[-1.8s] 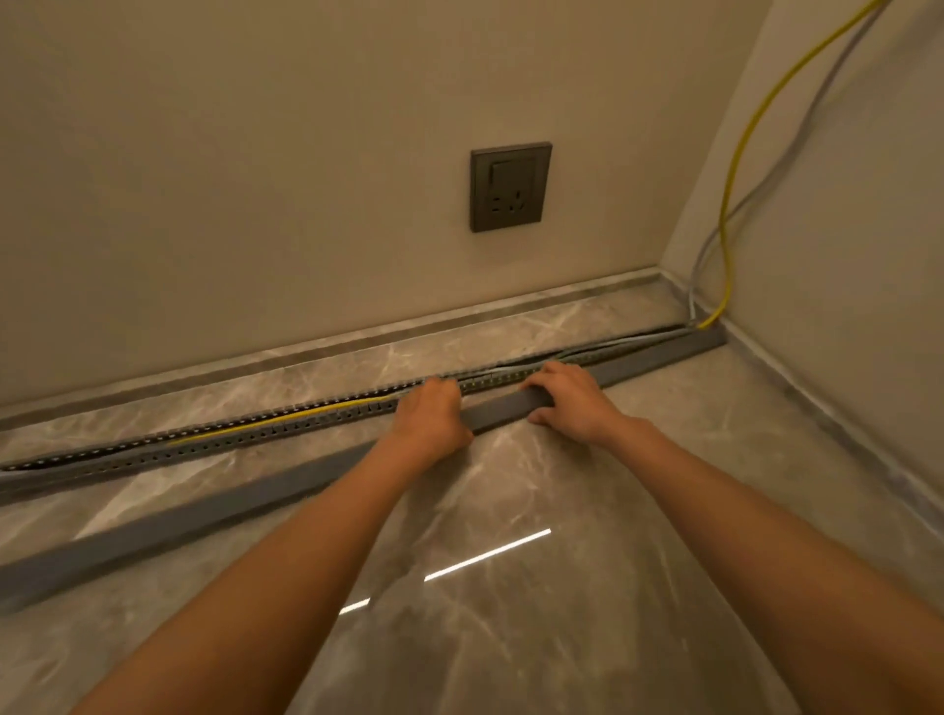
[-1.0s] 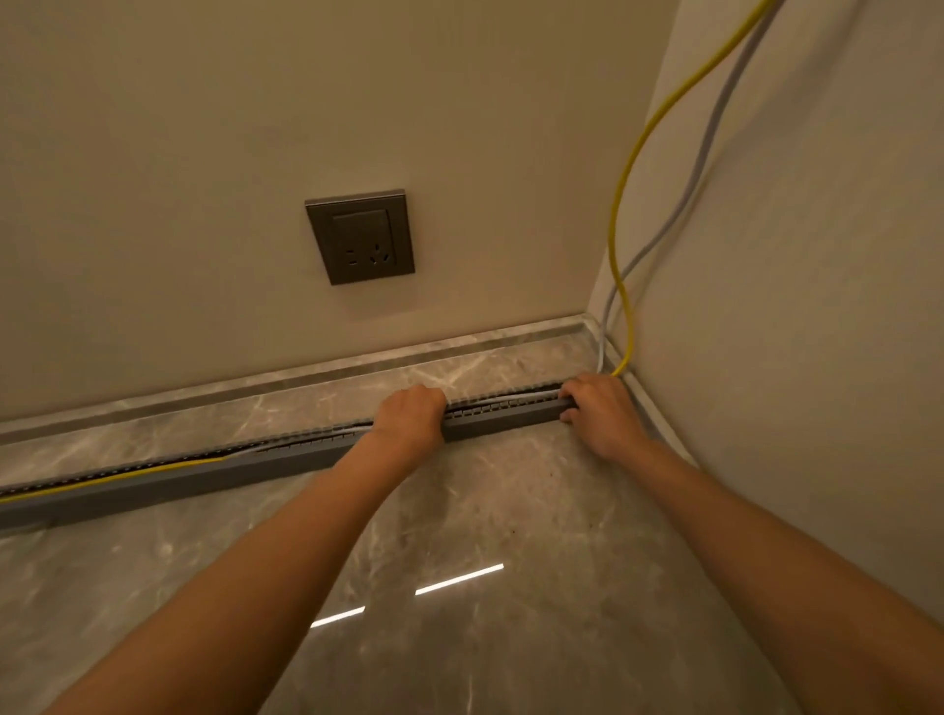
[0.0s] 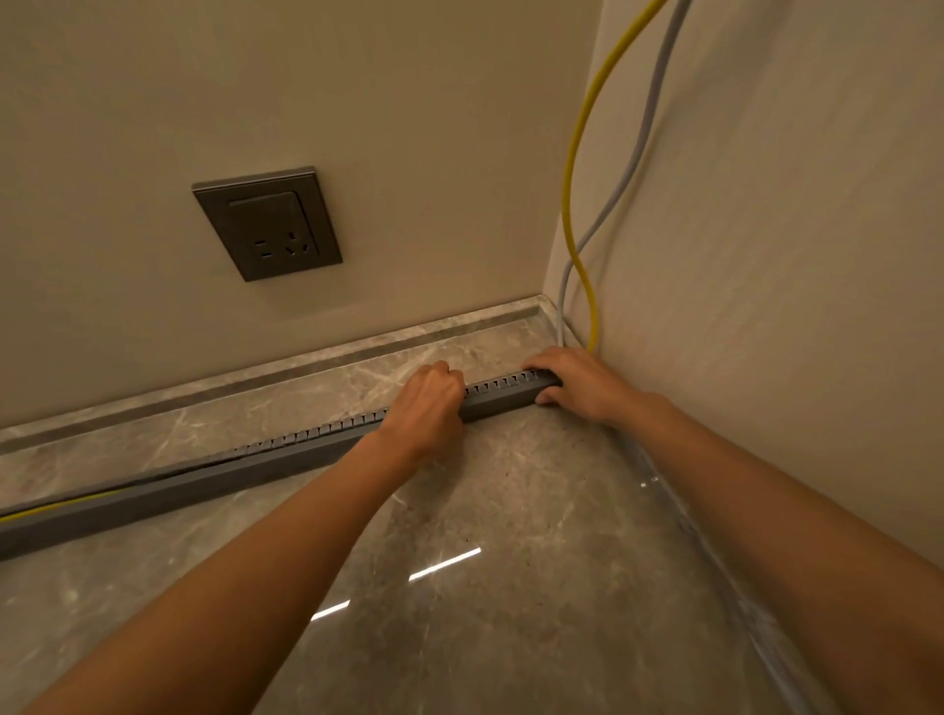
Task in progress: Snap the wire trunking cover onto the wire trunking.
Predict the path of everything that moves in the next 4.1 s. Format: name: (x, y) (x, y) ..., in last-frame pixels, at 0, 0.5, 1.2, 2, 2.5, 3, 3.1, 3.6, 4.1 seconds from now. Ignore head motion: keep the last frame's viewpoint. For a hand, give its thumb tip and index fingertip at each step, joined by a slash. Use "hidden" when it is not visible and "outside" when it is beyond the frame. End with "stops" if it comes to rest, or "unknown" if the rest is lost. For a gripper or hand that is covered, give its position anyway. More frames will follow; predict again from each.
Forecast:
gray trunking cover: (265, 469) (282, 467) (288, 467) (278, 469) (276, 472) (194, 494) (175, 502) (167, 509) (159, 514)
gray slotted wire trunking: (280, 441) (289, 442) (295, 443) (286, 446) (283, 449) (211, 468) (193, 473) (177, 480) (164, 485)
left hand: (451, 403)/(453, 386) (474, 399)/(467, 382) (483, 404)/(475, 389) (455, 420)/(452, 394) (459, 421)/(452, 395) (384, 449)/(370, 421) (367, 458)/(351, 431) (357, 454)/(354, 424) (335, 460)/(330, 439)
right hand: (535, 399)/(521, 364) (542, 400)/(532, 371) (529, 400)/(523, 370) (533, 406)/(536, 385) (579, 376)/(554, 368) (464, 423)/(459, 390) (430, 436)/(428, 400) (401, 451)/(403, 421) (379, 458)/(384, 429)

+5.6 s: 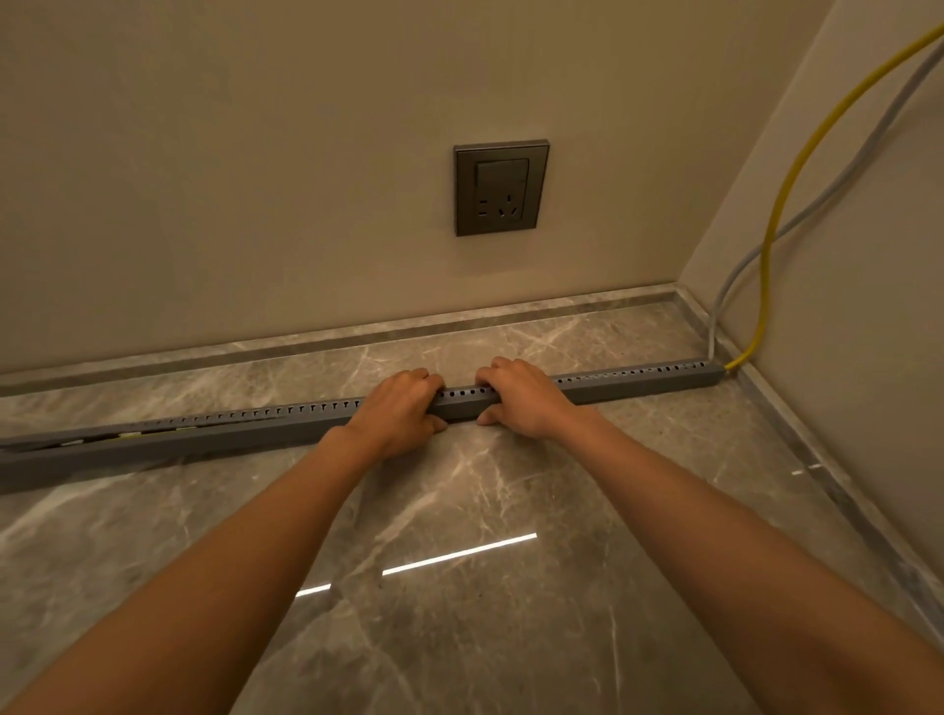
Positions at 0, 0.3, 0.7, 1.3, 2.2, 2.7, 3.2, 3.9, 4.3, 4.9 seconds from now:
gray trunking cover: (295, 433) (260, 437) (263, 438) (210, 444) (316, 430) (313, 428) (232, 438) (230, 441) (157, 450) (147, 453)
gray slotted wire trunking: (299, 410) (271, 413) (269, 416) (217, 422) (313, 412) (310, 410) (233, 418) (229, 421) (153, 430) (144, 431)
left hand: (448, 415)/(443, 386) (413, 409)/(401, 391) (416, 411)/(405, 391) (355, 418)/(349, 400) (296, 427)/(290, 405) (291, 428)/(292, 403) (207, 438)/(204, 423) (208, 437)/(205, 421) (130, 454)/(133, 442) (113, 464)/(124, 439)
right hand: (476, 415)/(476, 383) (437, 417)/(447, 391) (438, 417)/(451, 394) (377, 425)/(386, 403) (326, 428)/(340, 403) (328, 430)/(340, 412) (243, 430)/(255, 417) (235, 438)/(250, 418) (153, 456)/(167, 428) (155, 453)/(170, 432)

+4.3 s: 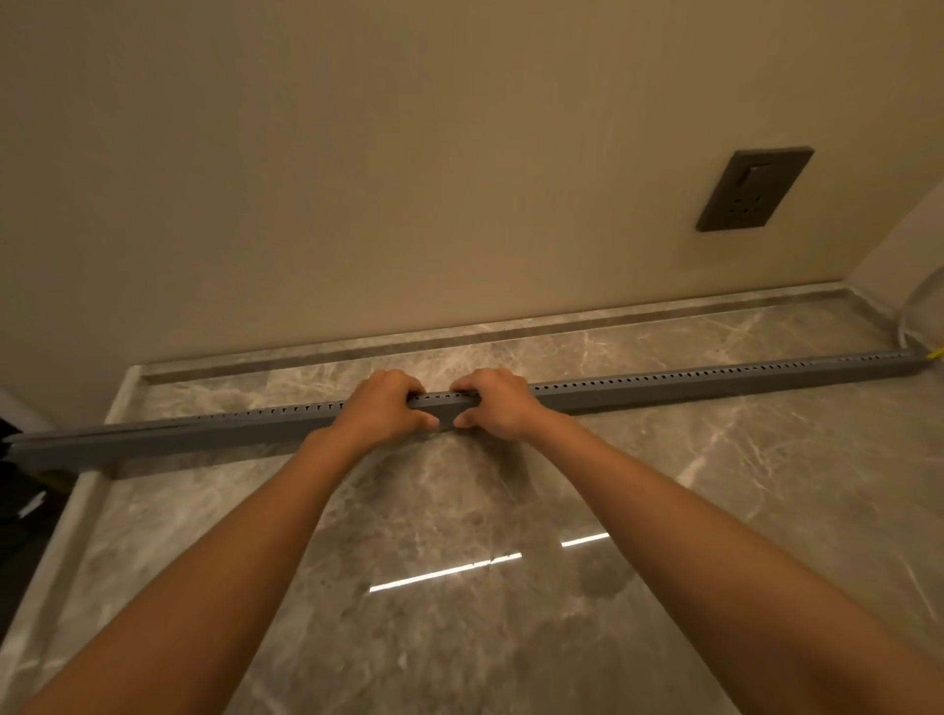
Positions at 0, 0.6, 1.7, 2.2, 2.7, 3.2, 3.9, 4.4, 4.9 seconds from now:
gray trunking cover: (450, 414) (443, 416) (495, 413) (465, 417) (424, 421) (391, 427) (363, 431) (359, 427) (390, 422)
gray slotted wire trunking: (445, 397) (439, 397) (492, 394) (463, 399) (424, 404) (391, 409) (363, 413) (358, 410) (389, 404)
left hand: (436, 416)/(423, 407) (423, 424)/(418, 404) (352, 427)/(340, 409) (296, 437)/(295, 416) (267, 431)/(260, 411) (187, 454)/(184, 432) (141, 454)/(143, 426) (103, 449)/(112, 422) (175, 463)/(190, 429)
right hand: (453, 418)/(449, 396) (453, 416)/(454, 400) (384, 420)/(385, 409) (343, 429)/(355, 418) (295, 434)/(311, 423) (239, 445)/(253, 432) (181, 449)/(210, 433) (147, 448)/(174, 441) (246, 435)/(262, 391)

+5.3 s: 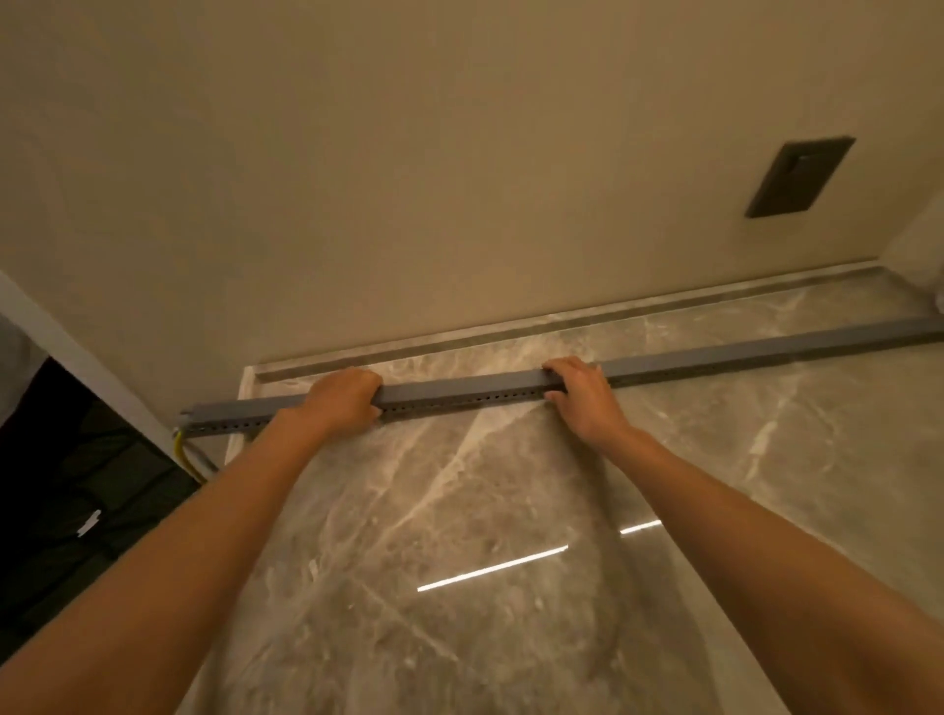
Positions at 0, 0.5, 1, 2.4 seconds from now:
gray trunking cover: (524, 380) (642, 364) (652, 343) (659, 309)
gray slotted wire trunking: (521, 395) (643, 378) (654, 355) (661, 321)
left hand: (379, 403)/(373, 397) (623, 370)/(609, 360) (644, 344)/(629, 335) (639, 329)/(626, 317)
right hand: (547, 391)/(544, 363) (678, 371)/(666, 350) (705, 340)/(702, 325) (723, 306)/(714, 288)

